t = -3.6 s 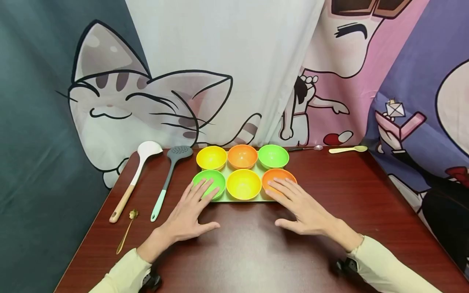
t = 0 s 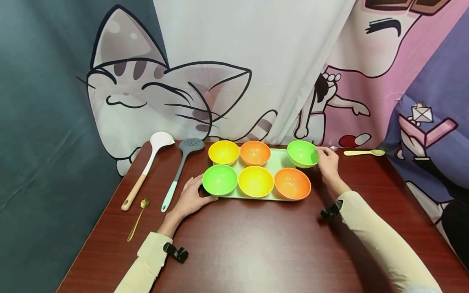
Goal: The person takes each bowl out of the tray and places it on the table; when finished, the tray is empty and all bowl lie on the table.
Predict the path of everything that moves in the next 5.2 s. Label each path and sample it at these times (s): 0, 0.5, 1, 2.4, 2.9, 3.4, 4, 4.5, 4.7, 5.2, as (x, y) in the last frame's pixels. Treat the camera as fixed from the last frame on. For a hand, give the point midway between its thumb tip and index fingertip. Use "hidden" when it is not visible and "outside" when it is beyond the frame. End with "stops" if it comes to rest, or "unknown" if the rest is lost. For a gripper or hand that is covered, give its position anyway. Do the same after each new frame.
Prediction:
green plastic bowl: (303, 154) (327, 158) (349, 161) (387, 167) stops
right hand: (318, 149) (343, 154) (367, 163) (405, 180) (408, 179) (405, 182) (385, 175) (360, 161) (350, 157) (332, 146)

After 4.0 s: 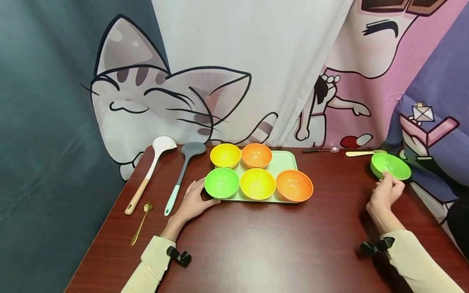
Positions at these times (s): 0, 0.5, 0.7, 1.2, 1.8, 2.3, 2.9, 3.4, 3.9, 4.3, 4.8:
orange plastic bowl: (256, 156) (256, 156) (256, 156) (256, 156) (256, 156) (256, 156) (256, 156) (257, 156) (269, 148) (280, 151) (301, 150)
right hand: (387, 175) (361, 162) (351, 158) (333, 147) (299, 145) (287, 148) (269, 153) (270, 153) (282, 143) (292, 144) (314, 146)

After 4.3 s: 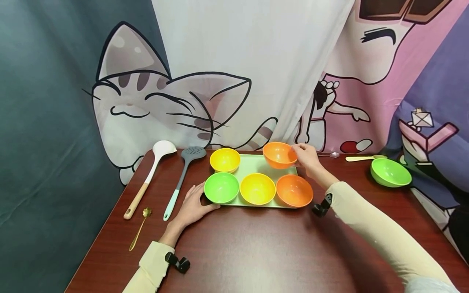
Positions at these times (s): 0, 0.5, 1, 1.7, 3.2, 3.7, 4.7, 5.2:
orange plastic bowl: (280, 155) (300, 154) (321, 158) (341, 167) (356, 169) stops
right hand: (291, 148) (313, 150) (338, 160) (358, 172) (371, 179) (371, 179) (378, 182) (376, 185)

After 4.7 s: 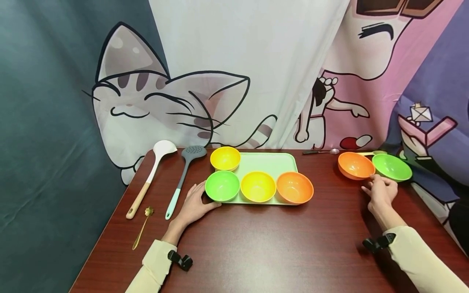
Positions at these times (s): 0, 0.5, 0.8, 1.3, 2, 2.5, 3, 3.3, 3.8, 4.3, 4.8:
right hand: (378, 178) (375, 180) (368, 181) (356, 175) (333, 166) (319, 154) (300, 147) (291, 144) (272, 140) (253, 142) (240, 152)

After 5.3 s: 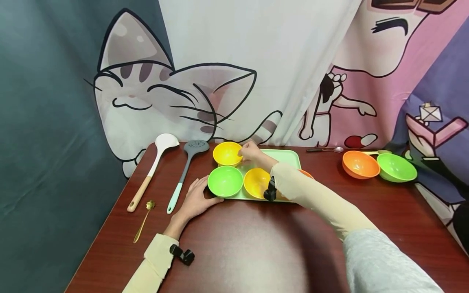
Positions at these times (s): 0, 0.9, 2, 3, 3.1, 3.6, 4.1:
yellow plastic bowl: (228, 154) (234, 148) (297, 152) (321, 162) (323, 163) stops
right hand: (242, 154) (247, 148) (310, 147) (336, 165) (337, 167) stops

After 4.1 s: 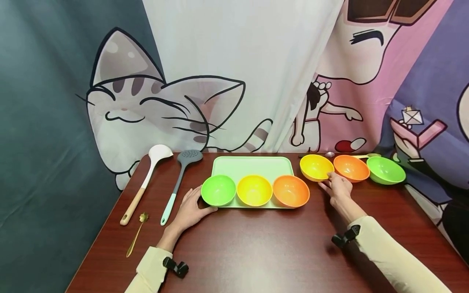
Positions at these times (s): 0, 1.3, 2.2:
right hand: (330, 173) (321, 181) (305, 186)

